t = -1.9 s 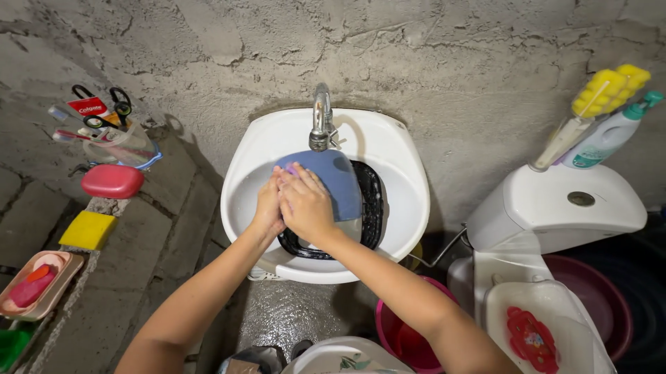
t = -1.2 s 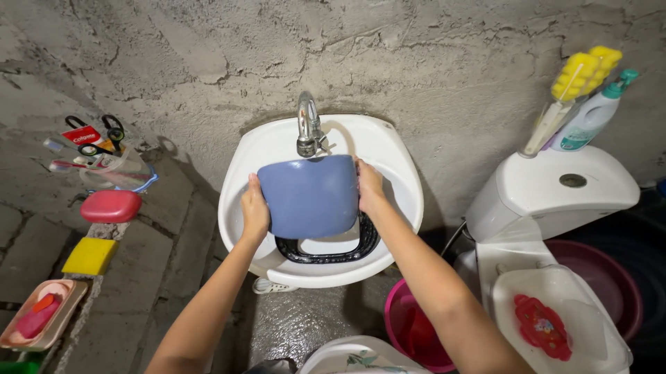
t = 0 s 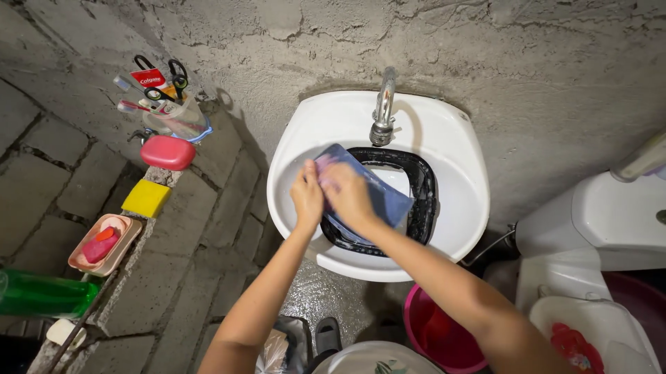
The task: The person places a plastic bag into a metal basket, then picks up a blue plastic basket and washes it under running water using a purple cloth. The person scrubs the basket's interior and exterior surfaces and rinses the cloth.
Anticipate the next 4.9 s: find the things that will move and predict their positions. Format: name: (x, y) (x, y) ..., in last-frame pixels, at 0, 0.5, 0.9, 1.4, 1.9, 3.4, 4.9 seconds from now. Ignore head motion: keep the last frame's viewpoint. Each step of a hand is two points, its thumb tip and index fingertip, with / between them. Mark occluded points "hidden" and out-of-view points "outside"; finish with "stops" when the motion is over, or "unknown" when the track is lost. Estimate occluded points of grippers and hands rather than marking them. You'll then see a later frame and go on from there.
blue plastic basket: (366, 195) (353, 185) (361, 179) (337, 170) (355, 179) (373, 200) (364, 224)
purple cloth: (327, 166) (339, 228) (329, 177) (354, 167) (330, 196) (390, 122) (352, 166)
left hand: (308, 163)/(317, 173) (314, 157)/(313, 160) (315, 148)/(312, 159) (299, 142)/(301, 152) (302, 140)/(304, 151) (355, 201)/(351, 185) (340, 177)/(341, 143)
right hand: (326, 184)/(326, 176) (337, 221)/(329, 215) (330, 179)/(329, 170) (347, 167)/(352, 154) (325, 189)/(321, 186) (377, 133)/(387, 119) (340, 161)/(345, 159)

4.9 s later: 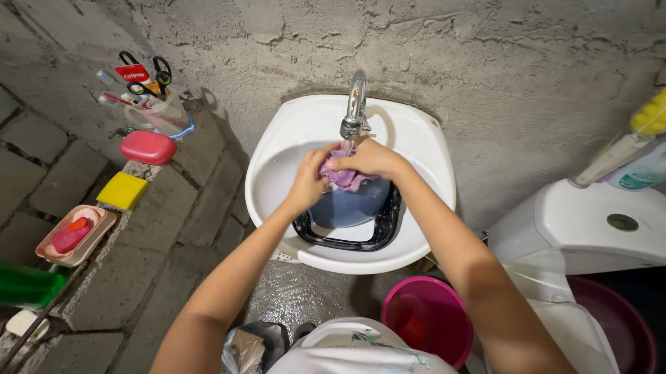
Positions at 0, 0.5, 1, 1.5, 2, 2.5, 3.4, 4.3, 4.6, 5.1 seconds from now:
purple cloth: (343, 171) (356, 186) (335, 190) (317, 188) (320, 187) (341, 204) (336, 197) (353, 184) (337, 180) (336, 179)
left hand: (331, 183)/(334, 150) (347, 188)/(345, 180) (339, 173)/(338, 172) (314, 164)/(327, 164) (325, 167)/(332, 177) (338, 179)/(338, 180) (345, 182)/(339, 180) (363, 200)/(355, 178) (337, 156)/(342, 164) (342, 165)/(346, 168)
right hand: (333, 165)/(337, 164) (349, 143)/(350, 143) (344, 179)/(348, 176) (298, 181)/(304, 184) (318, 182)/(319, 176) (340, 179)/(346, 174) (346, 180)/(343, 180) (357, 167)/(341, 182) (348, 161)/(330, 168) (325, 204)/(329, 201)

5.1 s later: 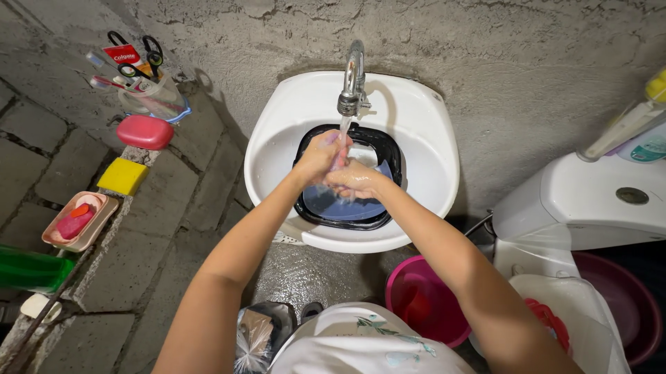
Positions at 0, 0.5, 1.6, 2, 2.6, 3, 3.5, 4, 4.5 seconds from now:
purple cloth: (338, 154) (339, 147) (343, 156) (350, 153) (350, 144) (336, 144) (330, 141) (338, 172) (330, 172)
chrome faucet handle: (364, 103) (364, 103) (364, 103) (364, 103) (364, 103) (364, 103) (364, 103) (364, 103) (352, 83)
left hand: (344, 139)/(349, 142) (339, 136)/(342, 146) (339, 128)/(334, 126) (360, 165)/(362, 142) (357, 145)/(353, 120) (343, 124)/(348, 114) (321, 111)/(327, 119) (330, 138)/(324, 145) (346, 153)/(349, 154)
right hand: (327, 180)/(331, 177) (326, 181)/(331, 177) (359, 133)/(359, 134) (351, 118)/(347, 116) (367, 122)/(342, 130) (316, 160)/(322, 164) (328, 153)/(335, 155) (316, 124)/(317, 143) (335, 88)/(337, 89)

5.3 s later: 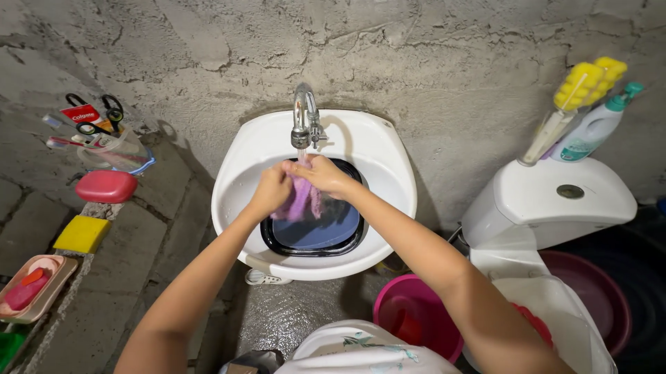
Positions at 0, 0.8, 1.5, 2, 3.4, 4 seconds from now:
purple cloth: (299, 196) (319, 196) (316, 182) (309, 188) (307, 211) (301, 182)
chrome faucet handle: (318, 133) (318, 133) (318, 133) (318, 133) (318, 133) (301, 117)
left hand: (289, 176)/(293, 168) (289, 184)/(293, 180) (322, 195)/(310, 158) (302, 167)/(308, 160) (300, 171)/(302, 167) (311, 170)/(305, 160)
right hand: (288, 170)/(293, 174) (299, 185)/(304, 163) (329, 155)/(326, 177) (309, 166)/(297, 182) (270, 154)/(280, 176) (298, 119)/(303, 109)

